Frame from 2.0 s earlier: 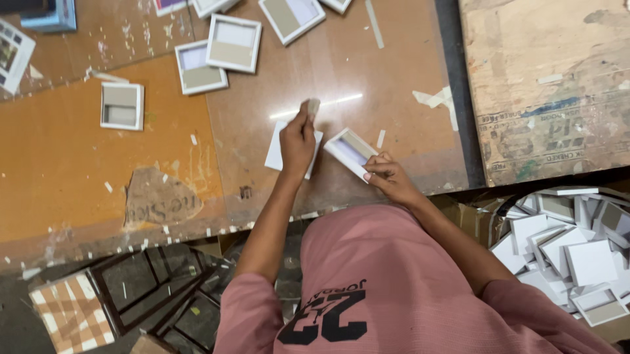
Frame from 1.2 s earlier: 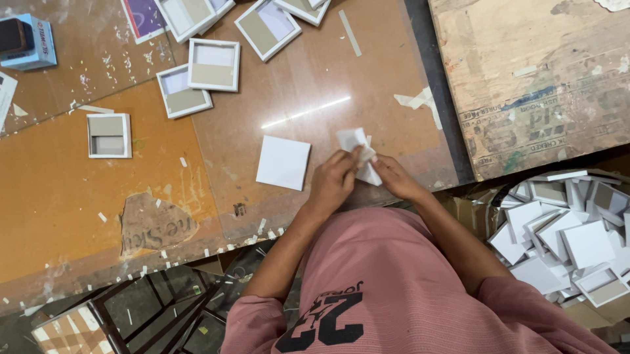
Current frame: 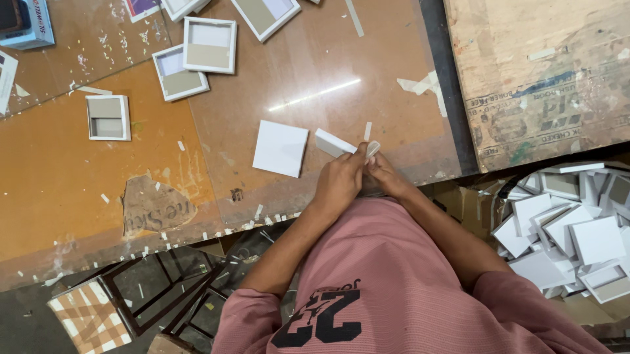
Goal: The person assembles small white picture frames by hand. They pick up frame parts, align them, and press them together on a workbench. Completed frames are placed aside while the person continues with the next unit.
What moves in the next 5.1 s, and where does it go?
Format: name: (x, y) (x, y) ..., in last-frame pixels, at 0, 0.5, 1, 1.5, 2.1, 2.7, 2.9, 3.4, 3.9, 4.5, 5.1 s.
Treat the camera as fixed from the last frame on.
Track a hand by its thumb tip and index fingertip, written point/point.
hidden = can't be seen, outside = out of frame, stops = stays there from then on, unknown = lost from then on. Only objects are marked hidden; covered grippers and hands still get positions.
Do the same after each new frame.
small white square frame box: (339, 147) (345, 133) (344, 141) (349, 142) (350, 127) (337, 140) (341, 145) (340, 142) (344, 147) (353, 143) (347, 154)
flat beige burnishing tool: (368, 153) (363, 156) (349, 152) (344, 140) (344, 150) (364, 149) (368, 152) (367, 156) (329, 149) (359, 157) (356, 161)
left hand: (359, 164)/(365, 142) (360, 167)/(360, 153) (344, 161)/(355, 134) (334, 152)/(343, 124) (353, 153)/(349, 125) (361, 156)/(362, 135) (357, 159)/(358, 135) (348, 162)/(354, 137) (338, 154)/(332, 130) (351, 167)/(356, 147) (348, 176)/(360, 154)
right hand: (368, 158)/(352, 152) (366, 164)/(356, 159) (366, 157)/(357, 155) (363, 157)/(357, 155) (358, 173)/(351, 157) (368, 158)/(360, 150) (367, 160)/(364, 152) (360, 165)/(363, 154) (358, 182)/(350, 153) (365, 152)/(360, 148) (356, 137)/(348, 146)

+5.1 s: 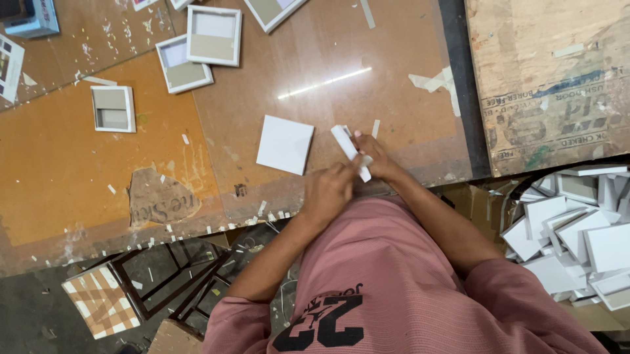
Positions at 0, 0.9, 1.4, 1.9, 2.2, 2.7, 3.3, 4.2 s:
small white square frame box: (351, 152) (350, 140) (338, 144) (342, 148) (340, 149) (382, 144) (381, 141) (388, 119)
flat beige burnishing tool: (360, 163) (343, 144) (348, 167) (334, 120) (340, 154) (332, 148) (332, 163) (321, 149)
left hand: (351, 178)/(364, 157) (336, 148)/(340, 133) (347, 174)/(355, 156) (329, 133)/(335, 117) (331, 156)/(337, 146) (329, 146)/(329, 137) (339, 158)/(345, 151) (340, 136)/(342, 126)
right hand: (362, 135)/(353, 144) (353, 173)/(349, 167) (342, 180)/(338, 157) (342, 184)/(343, 169) (344, 186)/(343, 169) (358, 152)/(359, 144) (372, 148)/(357, 131) (379, 116)/(388, 109)

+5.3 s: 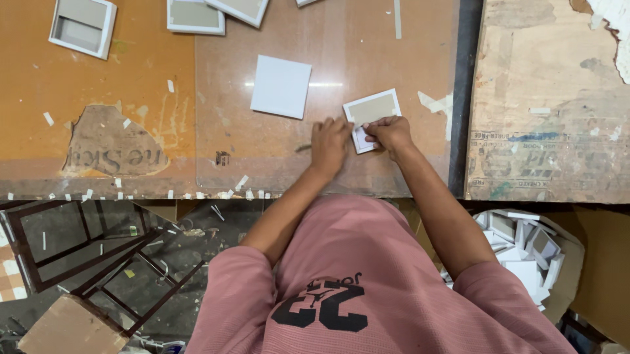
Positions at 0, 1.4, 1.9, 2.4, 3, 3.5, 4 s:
small white square frame box: (375, 121) (370, 121) (364, 134) (363, 144) (365, 144) (373, 137) (375, 138)
flat beige burnishing tool: (328, 138) (327, 143) (318, 161) (320, 152) (354, 128) (337, 143) (340, 108)
left hand: (346, 136)/(353, 126) (336, 132)/(336, 126) (344, 158)/(351, 152) (323, 155)/(328, 141) (382, 132)/(387, 126) (362, 156)/(369, 153) (358, 136)/(368, 133)
right hand: (365, 128)/(370, 131) (368, 132)/(368, 124) (363, 137)/(351, 119) (383, 129)/(376, 124) (369, 172)/(398, 111) (373, 170)/(390, 115) (370, 171)/(391, 122)

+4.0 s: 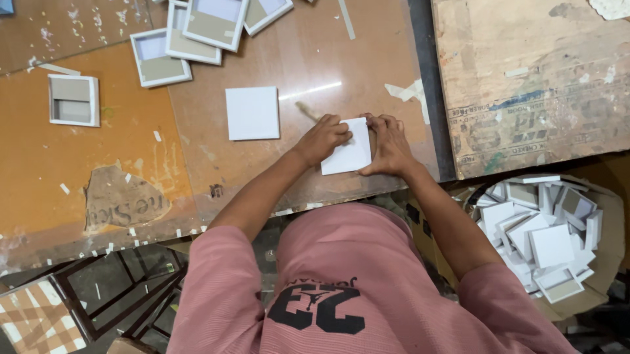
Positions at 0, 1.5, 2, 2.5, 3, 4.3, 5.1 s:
small white square frame box: (345, 146) (330, 131) (436, 180) (541, 257) stops
small white square frame box: (252, 113) (252, 113) (252, 113) (274, 138) (272, 154) (310, 161) (300, 146)
flat beige burnishing tool: (317, 119) (321, 203) (234, 196) (260, 141) (266, 150) (324, 207) (323, 162)
left hand: (341, 141)/(351, 137) (333, 191)/(331, 178) (247, 168)/(236, 162) (274, 139)/(252, 129) (278, 154)/(263, 135) (310, 218)/(329, 199) (311, 174)/(322, 152)
right hand: (361, 173)/(370, 120) (341, 163)/(342, 140) (408, 211)/(440, 179) (330, 126)/(342, 112) (302, 167)/(298, 148) (322, 141)/(310, 151) (326, 163)/(314, 157)

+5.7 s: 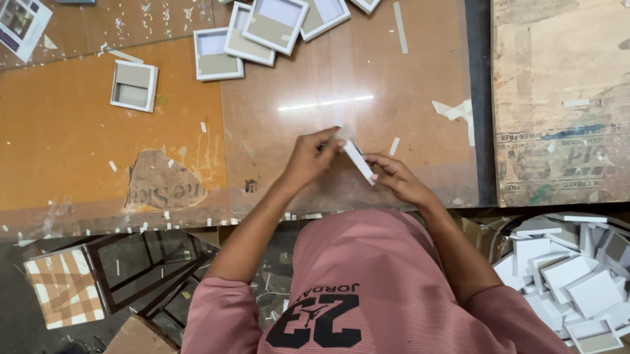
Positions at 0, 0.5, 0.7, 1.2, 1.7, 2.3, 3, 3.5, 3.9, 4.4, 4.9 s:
small white square frame box: (356, 157) (359, 147) (360, 145) (380, 162) (374, 152) (370, 152) (359, 152) (364, 144) (359, 136) (359, 132) (353, 135)
flat beige burnishing tool: (341, 137) (381, 157) (342, 117) (356, 151) (351, 130) (345, 123) (380, 169) (323, 113) (345, 99) (324, 170) (344, 140)
left hand: (338, 143)/(338, 131) (364, 170)/(373, 149) (334, 130)/(336, 110) (367, 154)/(359, 146) (359, 151)/(358, 132) (348, 136)/(349, 118) (378, 178)/(377, 154) (319, 120)/(323, 109) (359, 108)/(366, 101) (336, 166)/(341, 158) (364, 155)/(369, 151)
right hand: (370, 178)/(361, 157) (367, 168)/(365, 151) (366, 162)/(364, 150) (377, 180)/(386, 144) (376, 171)/(376, 149) (370, 165)/(368, 151) (366, 174)/(366, 147) (362, 159)/(381, 140) (355, 170)/(393, 120) stops

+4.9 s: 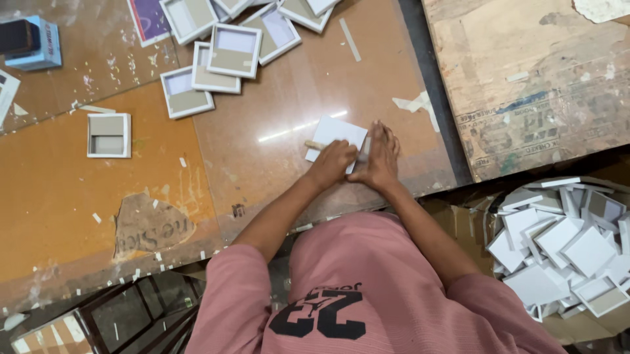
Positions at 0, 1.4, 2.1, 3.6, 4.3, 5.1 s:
small white square frame box: (234, 50) (266, 99) (330, 161) (337, 168) (333, 167) (328, 169)
flat beige burnishing tool: (329, 149) (276, 219) (280, 161) (298, 185) (292, 197) (282, 190)
left hand: (350, 161)/(354, 156) (284, 223)/(277, 213) (299, 155)/(301, 145) (307, 173)/(304, 166) (303, 191)/(303, 179) (288, 176)/(285, 165)
right hand: (346, 176)/(373, 122) (279, 135)/(274, 99) (331, 193)/(323, 160) (323, 179)/(321, 173) (330, 166)/(315, 167) (325, 171)/(313, 167)

